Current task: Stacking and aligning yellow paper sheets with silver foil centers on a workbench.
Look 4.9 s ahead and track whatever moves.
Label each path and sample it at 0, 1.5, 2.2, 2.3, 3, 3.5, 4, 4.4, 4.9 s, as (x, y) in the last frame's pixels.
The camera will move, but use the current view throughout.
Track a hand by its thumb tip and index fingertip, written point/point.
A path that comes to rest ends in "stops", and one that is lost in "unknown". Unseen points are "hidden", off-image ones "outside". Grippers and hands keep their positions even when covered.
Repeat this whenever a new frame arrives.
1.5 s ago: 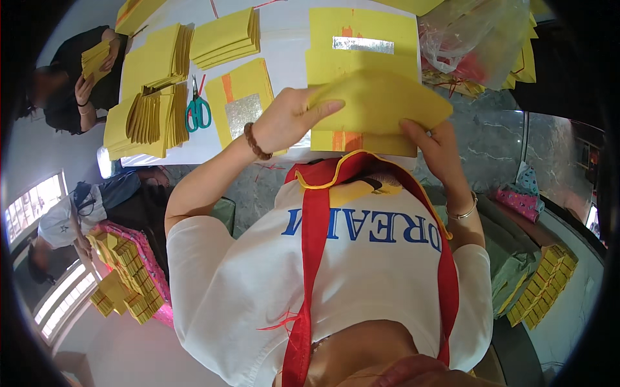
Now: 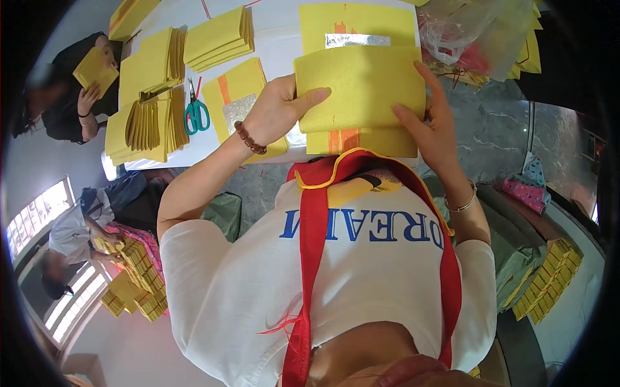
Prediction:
bundle of yellow foil-centered paper sheets: (360, 89) (353, 88) (352, 88) (350, 89) (201, 0) (216, 32) (214, 35) (210, 38) (210, 38)
left hand: (327, 95)/(325, 93) (369, 145)/(381, 98) (364, 135)/(374, 94) (364, 136)/(374, 95) (204, 21)/outside (213, 48)/(228, 26) (222, 58)/(229, 27) (216, 49)/(224, 17) (340, 149)/(346, 119)
right hand: (399, 109)/(420, 64) (394, 102)/(395, 79) (387, 142)/(386, 102) (392, 141)/(391, 100) (435, 113)/(443, 80) (419, 114)/(415, 95) (415, 115)/(412, 95) (412, 120)/(409, 97) (405, 116)/(403, 96)

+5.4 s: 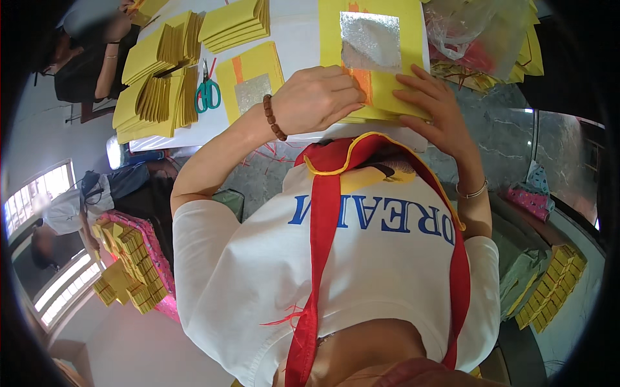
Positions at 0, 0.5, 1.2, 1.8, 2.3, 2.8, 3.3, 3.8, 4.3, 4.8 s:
bundle of yellow foil-centered paper sheets: (371, 46) (370, 46) (369, 46) (370, 44) (371, 41) (370, 75) (376, 74) (373, 77) (372, 60) (369, 61)
left hand: (354, 109)/(359, 96) (354, 92)/(351, 91) (354, 91)/(352, 94) (353, 92)/(350, 93) (328, 74)/(357, 62) (340, 115)/(352, 100) (344, 85)/(352, 72) (338, 92)/(341, 80) (344, 62)/(342, 75) (331, 63)/(319, 38)
right hand: (403, 120)/(399, 95) (407, 111)/(404, 92) (407, 116)/(401, 77) (410, 107)/(402, 82) (414, 95)/(408, 73) (412, 121)/(408, 106) (403, 117)/(393, 91) (399, 109)/(395, 91) (402, 93)/(406, 65) (400, 88)/(400, 66)

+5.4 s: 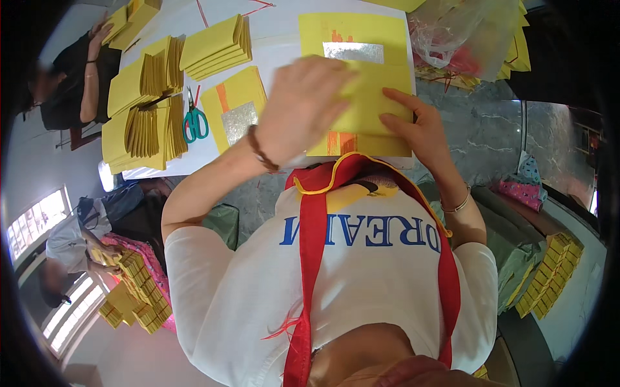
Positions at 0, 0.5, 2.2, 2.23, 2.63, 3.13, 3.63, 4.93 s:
bundle of yellow foil-centered paper sheets: (356, 98) (353, 97) (215, 37) (215, 35) (216, 40) (213, 37) (206, 46) (206, 46)
bundle of yellow foil-centered paper sheets: (354, 52) (354, 52) (354, 52) (354, 52) (354, 52) (354, 52) (354, 52) (353, 87)
left hand: (348, 112)/(352, 73) (365, 147)/(378, 103) (207, 52)/(217, 33) (206, 52)/(216, 32) (211, 68)/(223, 40) (210, 61)/(219, 30) (320, 134)/(335, 108) (331, 131)/(329, 127)
right hand: (385, 118)/(385, 93) (395, 127)/(398, 102) (413, 126)/(407, 112) (413, 126)/(407, 112) (411, 123)/(406, 111) (408, 122)/(404, 107) (401, 122)/(399, 106) (382, 149)/(383, 128)

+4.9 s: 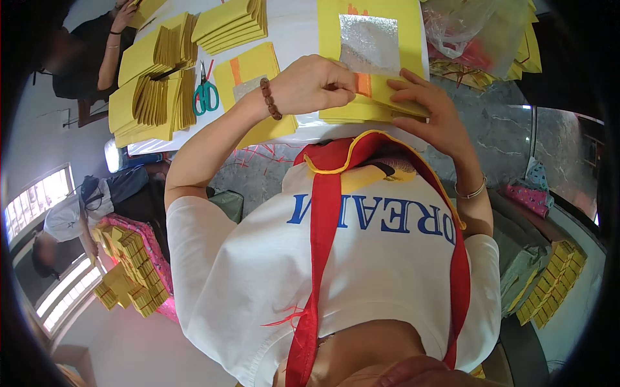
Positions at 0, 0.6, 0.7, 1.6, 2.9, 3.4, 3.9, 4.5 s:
left hand: (346, 98)/(343, 95) (347, 95)/(342, 97) (346, 94)/(341, 96) (349, 98)/(345, 100) (350, 96)/(345, 100) (349, 95)/(346, 100) (350, 94)/(347, 97) (353, 97)/(381, 86)

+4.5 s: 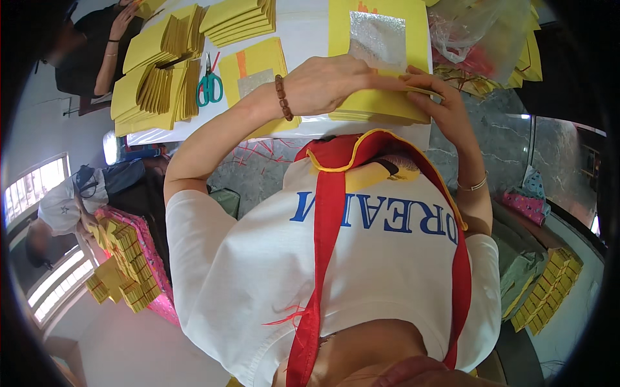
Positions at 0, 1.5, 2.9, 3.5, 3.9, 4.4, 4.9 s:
left hand: (360, 91)/(388, 82) (355, 114)/(373, 91) (357, 78)/(365, 72) (345, 114)/(366, 79) (347, 104)/(361, 80) (344, 71)/(346, 64) (351, 67)/(352, 60)
right hand: (413, 94)/(405, 83) (415, 90)/(407, 78) (416, 80)/(407, 74) (415, 69)/(408, 67) (415, 72)/(407, 69) (426, 74)/(413, 63) (415, 81)/(409, 68)

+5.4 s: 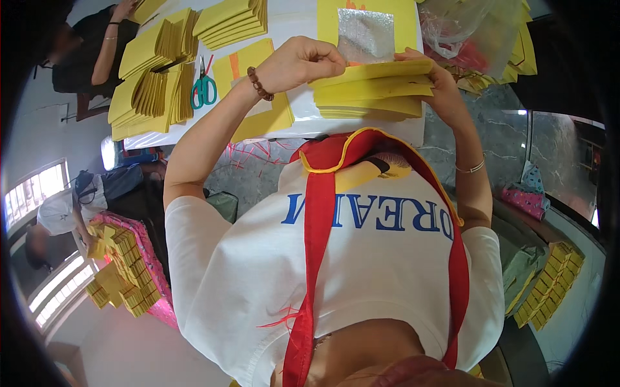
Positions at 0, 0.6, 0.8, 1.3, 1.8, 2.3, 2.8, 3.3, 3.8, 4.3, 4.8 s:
left hand: (338, 70)/(340, 73) (338, 75)/(339, 80) (338, 75)/(339, 80) (339, 74)/(339, 80) (336, 75)/(340, 81) (338, 76)/(339, 81) (335, 77)/(340, 82) (338, 74)/(340, 82) (354, 111)/(354, 81) (348, 74)/(345, 71) (347, 56)/(345, 47)
right hand: (404, 85)/(400, 60) (405, 87)/(399, 64) (404, 86)/(399, 63) (404, 86)/(398, 64) (405, 86)/(399, 64) (404, 86)/(398, 63) (405, 86)/(399, 63) (405, 88)/(398, 69) (405, 88)/(400, 69) (405, 86)/(400, 67) (408, 55)/(401, 46)

